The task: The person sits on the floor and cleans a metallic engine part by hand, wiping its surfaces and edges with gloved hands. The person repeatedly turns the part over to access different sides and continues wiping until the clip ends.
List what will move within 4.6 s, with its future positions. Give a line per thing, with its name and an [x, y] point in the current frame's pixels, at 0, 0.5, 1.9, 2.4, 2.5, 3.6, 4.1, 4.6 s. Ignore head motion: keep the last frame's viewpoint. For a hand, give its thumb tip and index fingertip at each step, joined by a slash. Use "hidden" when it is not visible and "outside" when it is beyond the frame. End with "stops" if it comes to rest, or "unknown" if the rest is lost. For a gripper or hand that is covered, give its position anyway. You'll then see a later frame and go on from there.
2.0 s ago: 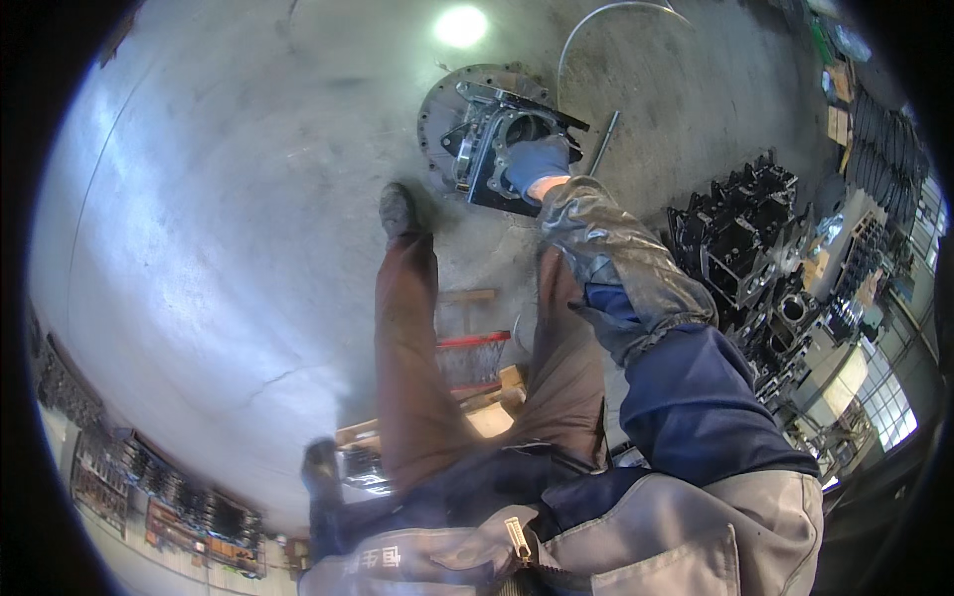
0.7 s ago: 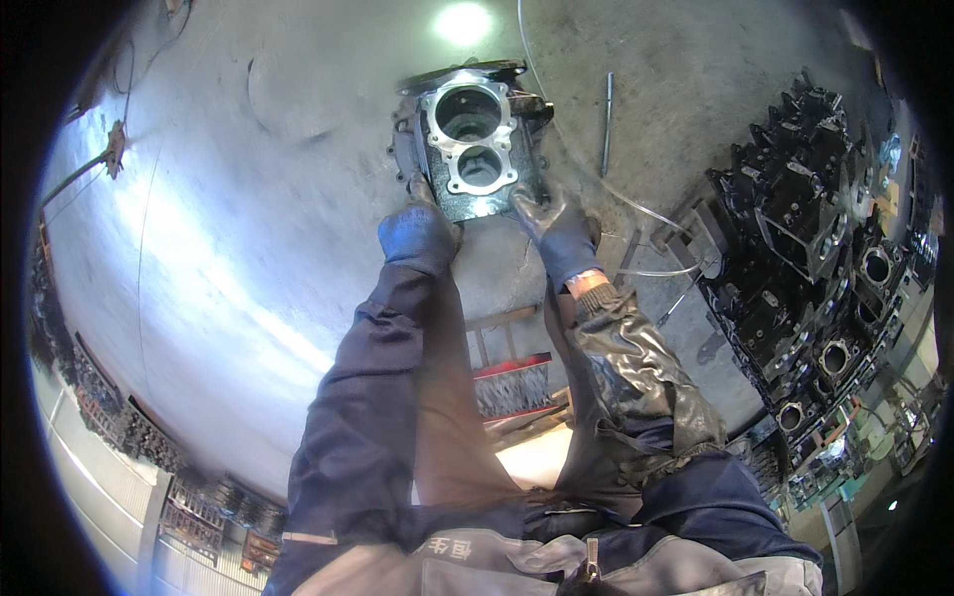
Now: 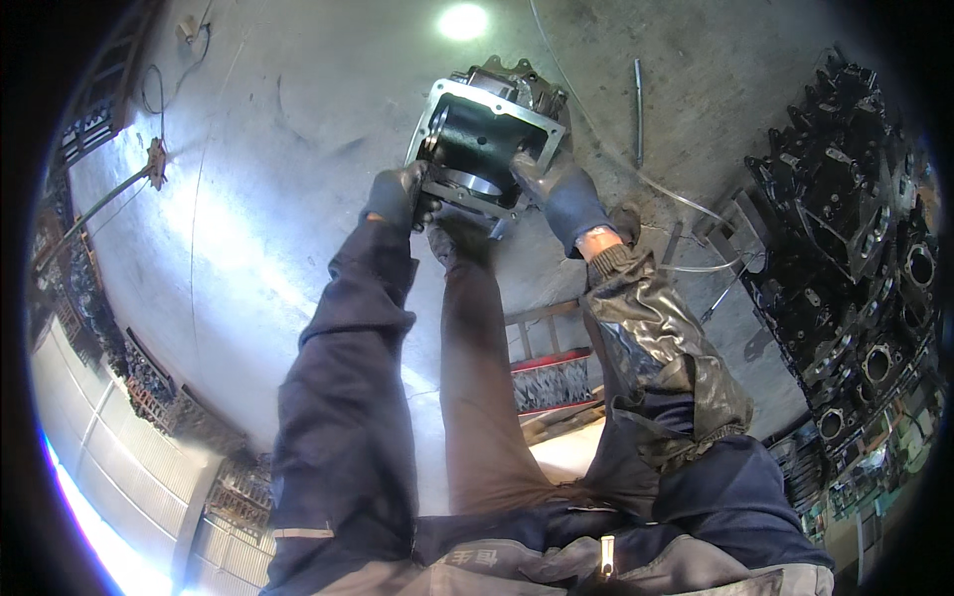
black metal gearbox housing: [486, 146] [498, 149] [476, 180] [503, 185] [502, 185] [513, 179] [514, 178] [500, 175]
gray cleaning wad: hidden hidden hidden hidden hidden [562, 177] [493, 194] [471, 186]
left hand: [420, 165]/[434, 181] [460, 194]/[466, 200] [452, 209]/[447, 201] [451, 226]/[461, 203] [449, 225]/[460, 201] [463, 224]/[458, 200] [460, 226]/[468, 204] [422, 139]/[440, 131]
right hand: [518, 164]/[532, 157] [543, 151]/[557, 156] [631, 230]/[635, 237] [605, 224]/[615, 231] [607, 224]/[616, 231] [565, 188]/[573, 158] [486, 196]/[497, 184] [472, 188]/[480, 170]

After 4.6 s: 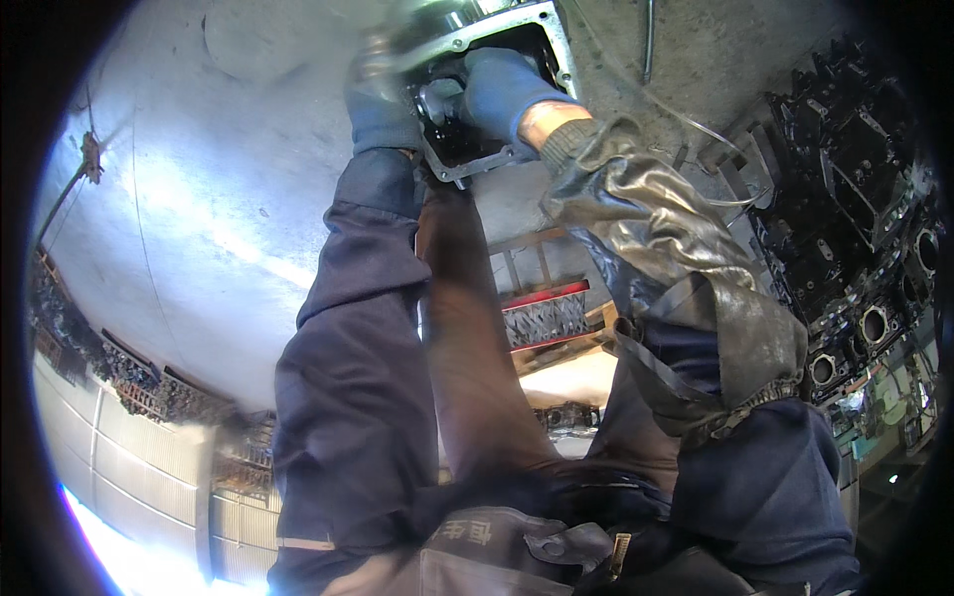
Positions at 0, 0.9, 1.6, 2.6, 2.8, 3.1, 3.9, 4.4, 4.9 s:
left hand: [370, 43]/[394, 33] [384, 52]/[394, 48] [374, 59]/[386, 59] [386, 62]/[402, 52] [380, 59]/[398, 56] [375, 57]/[397, 55] [388, 58]/[400, 48] stops
right hand: [441, 101]/[450, 78] [428, 102]/[445, 105] [446, 86]/[468, 79] [428, 95]/[449, 71] [421, 87]/[447, 62] [424, 103]/[432, 73] [450, 104]/[461, 85] [440, 106]/[457, 91] [432, 101]/[456, 99]

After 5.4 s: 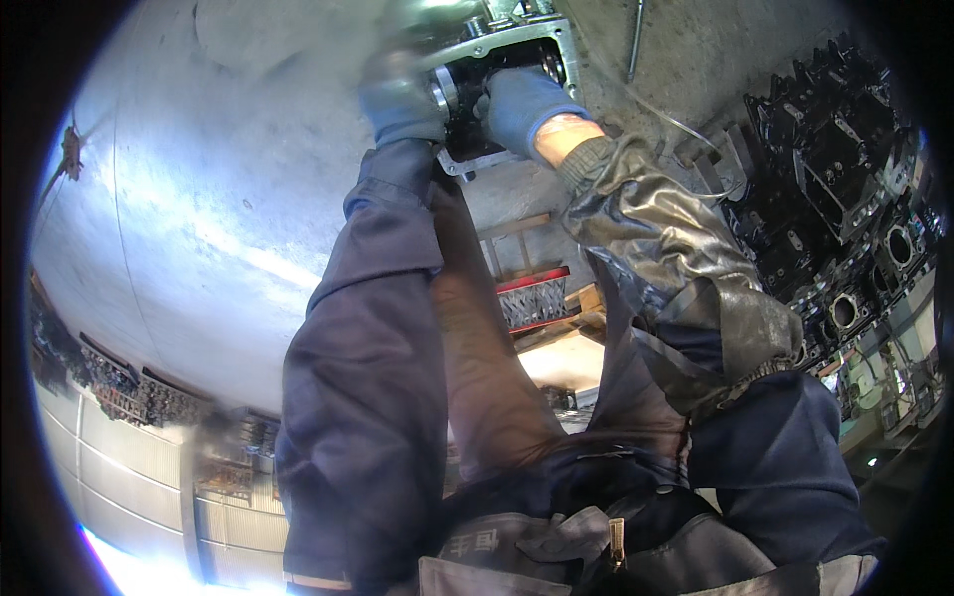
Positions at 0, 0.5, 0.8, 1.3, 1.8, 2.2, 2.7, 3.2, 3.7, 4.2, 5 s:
black metal gearbox housing: [492, 82] [501, 81] [508, 79] stops
gray cleaning wad: [484, 107] [488, 105] [488, 109] [494, 115] [489, 99] [497, 95] [500, 95] [501, 96] [503, 97] [502, 108] hidden
left hand: [405, 46]/[415, 45] [413, 42]/[420, 47] [411, 41]/[415, 48] [412, 40]/[410, 45] [417, 40]/[409, 36] [426, 40]/[416, 36] [403, 31]/[404, 26] [407, 33]/[415, 42] [405, 30]/[419, 33] [398, 31]/[403, 26] [408, 29]/[421, 36]
right hand: [480, 105]/[495, 99] [475, 109]/[495, 99] [473, 118]/[480, 101] [495, 126]/[501, 104] [496, 109]/[499, 98] [520, 105]/[502, 94] [521, 112]/[518, 101] [543, 103]/[540, 94] [523, 110]/[533, 96] [521, 105]/[527, 93] [524, 85]/[536, 67]

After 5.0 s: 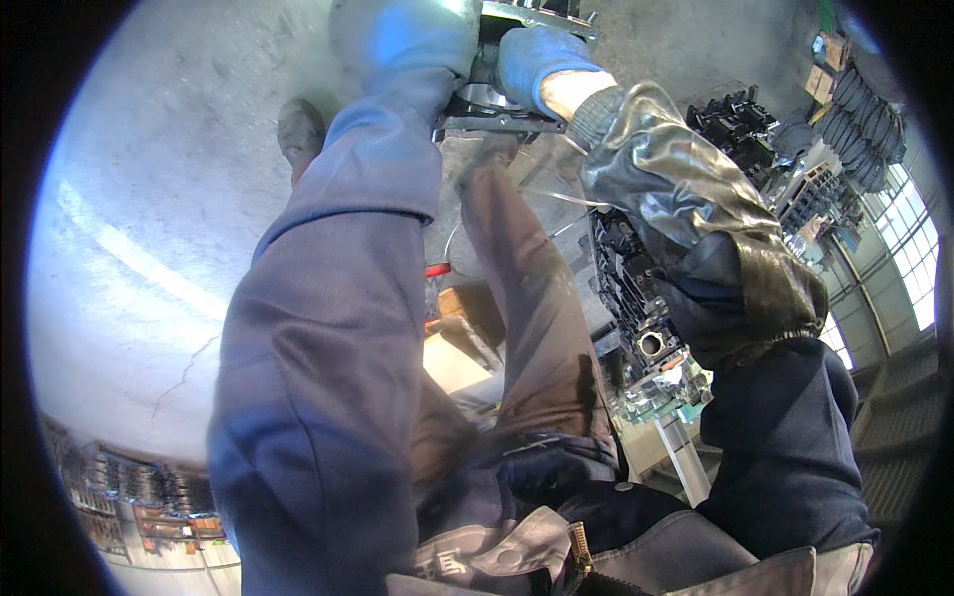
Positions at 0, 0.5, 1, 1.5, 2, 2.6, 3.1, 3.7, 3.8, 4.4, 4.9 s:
black metal gearbox housing: [510, 60] [515, 56] [510, 62] [483, 57] [469, 51] [478, 56] stops
gray cleaning wad: hidden hidden [478, 71] [469, 71] [427, 49] hidden hidden hidden hidden hidden hidden
right hand: [506, 68]/[516, 58] [502, 61]/[509, 58] [479, 72]/[488, 66] [466, 78]/[466, 72] [426, 45]/[441, 48] [420, 42]/[425, 57] [424, 46]/[436, 55] [425, 36]/[423, 50] [425, 38]/[430, 53] [404, 56]/[415, 63] [416, 42]/[424, 45]

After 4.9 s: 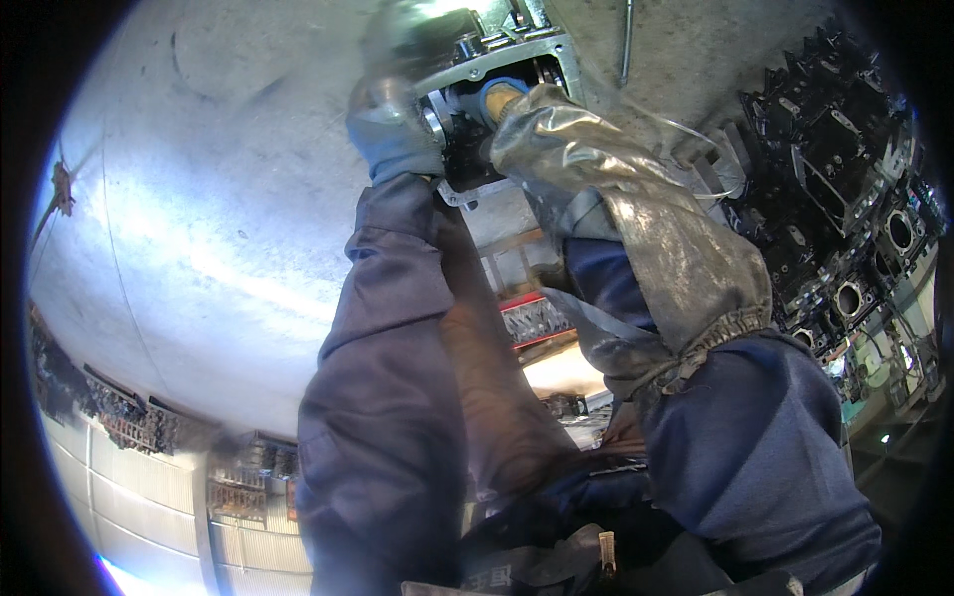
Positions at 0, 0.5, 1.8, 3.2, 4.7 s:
right hand: [451, 88]/[467, 82] [449, 92]/[465, 85] [443, 97]/[456, 84] [448, 109]/[465, 93] unknown

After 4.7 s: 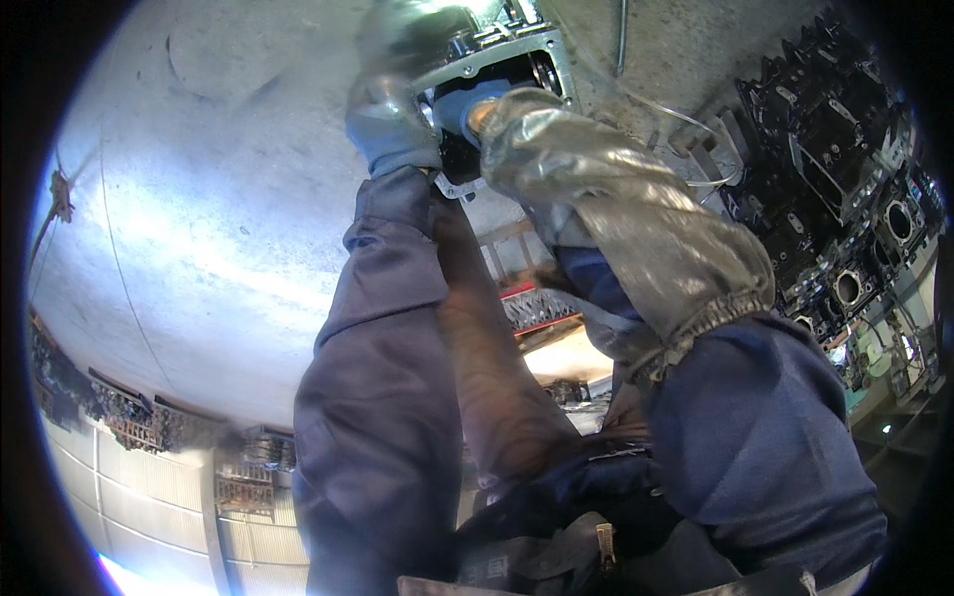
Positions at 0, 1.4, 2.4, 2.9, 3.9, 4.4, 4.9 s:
gray cleaning wad: hidden hidden hidden [457, 101] [511, 95] hidden hidden
left hand: [389, 75]/[403, 75] [387, 73]/[400, 68] [384, 67]/[400, 66] [391, 66]/[399, 62] [521, 114]/[505, 90] [527, 83]/[520, 78] [531, 90]/[525, 83]

